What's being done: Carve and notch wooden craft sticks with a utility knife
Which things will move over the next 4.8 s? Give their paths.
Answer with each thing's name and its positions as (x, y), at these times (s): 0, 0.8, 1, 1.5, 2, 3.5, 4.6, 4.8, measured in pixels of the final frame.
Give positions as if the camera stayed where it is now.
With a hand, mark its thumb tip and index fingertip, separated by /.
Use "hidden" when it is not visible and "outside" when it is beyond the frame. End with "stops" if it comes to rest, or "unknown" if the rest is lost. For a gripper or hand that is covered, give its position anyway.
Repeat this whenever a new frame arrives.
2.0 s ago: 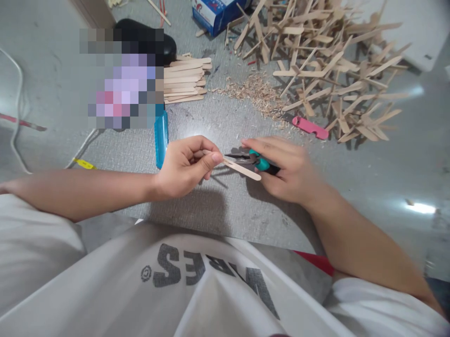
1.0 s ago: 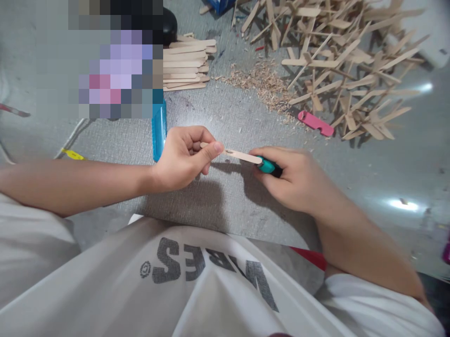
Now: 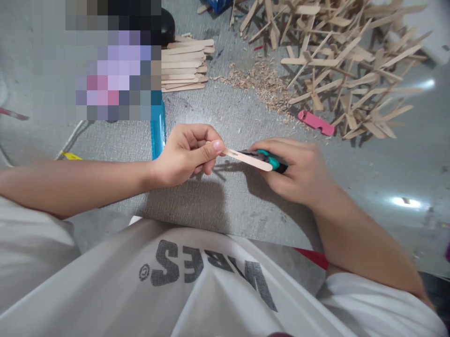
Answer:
teal-handled needle-nose pliers: (266, 157) (263, 165) (262, 161) (267, 155) (267, 162) (268, 171) (265, 158) (264, 164)
left hand: (248, 148)/(216, 156) (234, 150)/(212, 160) (226, 150)/(212, 158) (251, 152)/(213, 159) (246, 148)/(217, 163) (234, 161)/(217, 163) (256, 155)/(219, 157) (259, 159)/(219, 160)
right hand: (258, 165)/(247, 162) (254, 170)/(235, 159) (258, 168)/(242, 144) (264, 163)/(252, 135) (257, 162)/(256, 157) (266, 180)/(253, 182) (260, 168)/(247, 162) (259, 173)/(245, 166)

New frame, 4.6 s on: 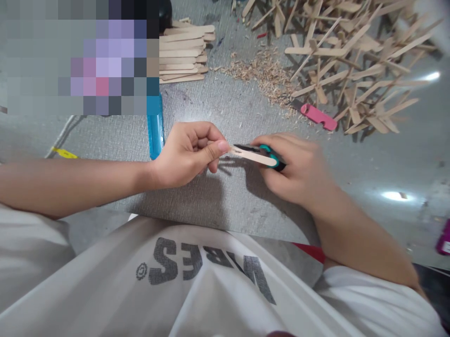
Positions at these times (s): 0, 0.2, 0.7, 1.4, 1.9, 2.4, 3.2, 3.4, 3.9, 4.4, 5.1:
slotted wooden craft stick: (242, 154) (240, 159) (243, 160) (241, 164) (238, 163) (239, 161) (220, 136) (228, 138) (240, 157) (242, 151) (237, 154)
teal-handled needle-nose pliers: (266, 154) (265, 159) (264, 155) (265, 164) (265, 168) (266, 164) (281, 144) (284, 138) (264, 154) stops
left hand: (260, 151)/(220, 153) (263, 155)/(219, 156) (264, 161)/(220, 164) (241, 156)/(222, 162) (238, 156)/(220, 162) (234, 155)/(219, 163) (216, 132)/(195, 147) (229, 128)/(198, 145) (232, 151)/(221, 155) (233, 151)/(219, 154) (224, 153)/(222, 157)
right hand: (261, 164)/(247, 158) (260, 169)/(246, 162) (256, 157)/(251, 159) (262, 173)/(255, 172) (254, 173)/(254, 175) (257, 168)/(255, 168) (276, 138)/(279, 145) (279, 135)/(283, 139) (252, 155)/(253, 150) (252, 153)/(249, 151) (250, 152)/(247, 151)

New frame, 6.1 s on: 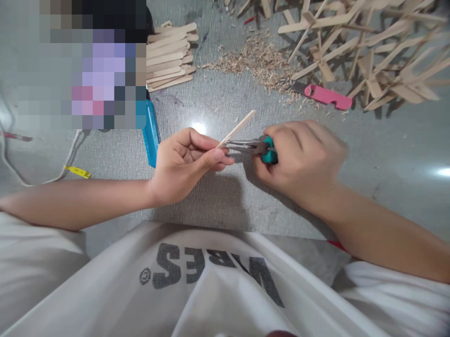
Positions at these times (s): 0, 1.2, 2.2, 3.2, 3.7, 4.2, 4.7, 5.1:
slotted wooden craft stick: (229, 137) (227, 133) (230, 141) (224, 134) (221, 134) (230, 153) (232, 161) (235, 158)
teal-handled needle-nose pliers: (264, 148) (275, 137) (266, 141) (260, 145) (257, 146) (265, 156) (266, 161) (269, 171)
left hand: (238, 153)/(212, 153) (241, 145)/(206, 151) (235, 157)/(211, 157) (239, 161)/(215, 164) (242, 158)/(216, 161) (230, 134)/(216, 146) (230, 142)/(217, 153) (223, 144)/(212, 159)
right hand: (261, 148)/(260, 145) (259, 140)/(258, 131) (256, 140)/(250, 135) (251, 145)/(254, 135) (246, 148)/(247, 145) (250, 161)/(251, 162) (246, 167)/(248, 166) (239, 172)/(246, 174)

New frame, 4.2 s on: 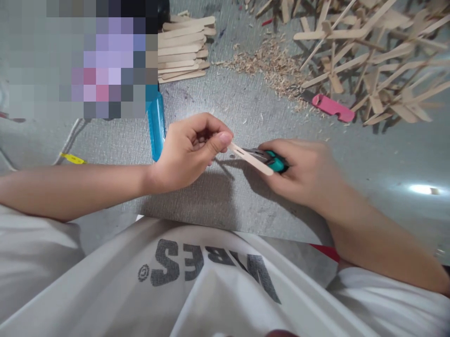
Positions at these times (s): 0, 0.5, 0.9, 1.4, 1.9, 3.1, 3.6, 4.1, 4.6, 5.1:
slotted wooden craft stick: (242, 154) (244, 161) (248, 159) (241, 168) (242, 168) (252, 145) (250, 169) (244, 163) (250, 163) (245, 169)
teal-handled needle-nose pliers: (271, 159) (272, 164) (275, 174) (271, 167) (271, 171) (275, 157) (276, 166) (276, 165) (276, 163) (274, 171)
left hand: (248, 134)/(227, 145) (247, 142)/(227, 153) (240, 143)/(222, 158) (235, 153)/(224, 164) (228, 153)/(219, 166) (254, 151)/(230, 168) (241, 160)/(227, 173) (224, 154)/(222, 169) (227, 155)/(224, 170) (221, 159)/(219, 174)
right hand: (256, 164)/(256, 164) (252, 168)/(253, 168) (245, 174)/(251, 176) (254, 172)/(253, 173) (251, 176)/(250, 178) (256, 158)/(255, 163) (257, 170)/(251, 170) unknown

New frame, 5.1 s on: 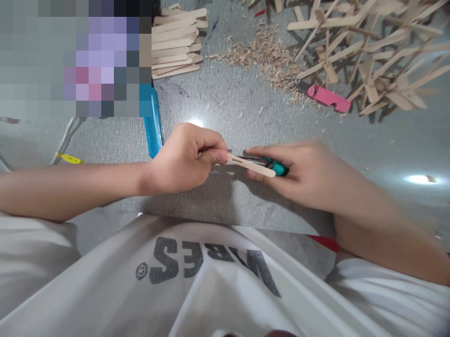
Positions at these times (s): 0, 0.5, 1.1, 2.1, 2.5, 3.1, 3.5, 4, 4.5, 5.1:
slotted wooden craft stick: (242, 162) (238, 163) (240, 144) (240, 151) (218, 117) (248, 142) (247, 125) (243, 139) (234, 144) (241, 134)
teal-handled needle-nose pliers: (271, 164) (268, 166) (272, 152) (260, 148) (283, 129) (264, 136) (290, 119) (262, 142) (264, 141) (278, 134)
left hand: (218, 153)/(216, 169) (218, 154)/(213, 170) (221, 142)/(218, 158) (223, 144)/(217, 158) (185, 111)/(205, 122) (222, 146)/(223, 155) (221, 133)/(222, 140) (223, 147)/(224, 151) (225, 152)/(226, 155) (225, 144)/(226, 145)
right hand: (246, 171)/(238, 164) (246, 172)/(258, 180) (258, 151)/(257, 156) (251, 145)/(257, 151) (272, 130)/(275, 135) (259, 135)/(248, 128) (273, 123)/(269, 119) (257, 136)/(254, 131) (253, 133)/(262, 135) (267, 133)/(266, 130)

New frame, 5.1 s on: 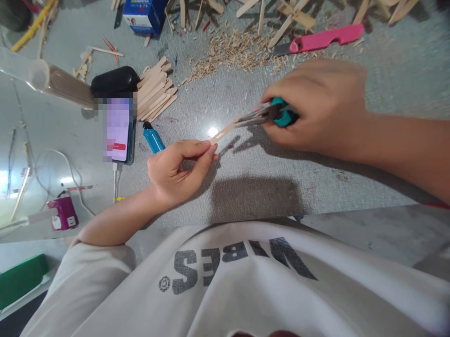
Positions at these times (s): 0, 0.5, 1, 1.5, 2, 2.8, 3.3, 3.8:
slotted wooden craft stick: (221, 135) (221, 146) (227, 160) (229, 159) (222, 143) (229, 150) (229, 152) (210, 139)
teal-handled needle-nose pliers: (275, 111) (265, 126) (262, 133) (263, 134) (275, 109) (264, 128) (265, 130) (288, 92)
left hand: (214, 149)/(210, 151) (214, 153)/(216, 151) (215, 154)/(220, 158) (217, 153)/(220, 157) (212, 147)/(209, 148) (215, 156)/(217, 156) (211, 152)/(213, 157) (196, 144)/(190, 147)
right hand: (262, 116)/(260, 114) (249, 120)/(262, 120) (241, 124)/(273, 125) (247, 123)/(263, 130) (262, 104)/(258, 105) (252, 121)/(259, 125) (249, 121)/(262, 125) (283, 97)/(268, 94)

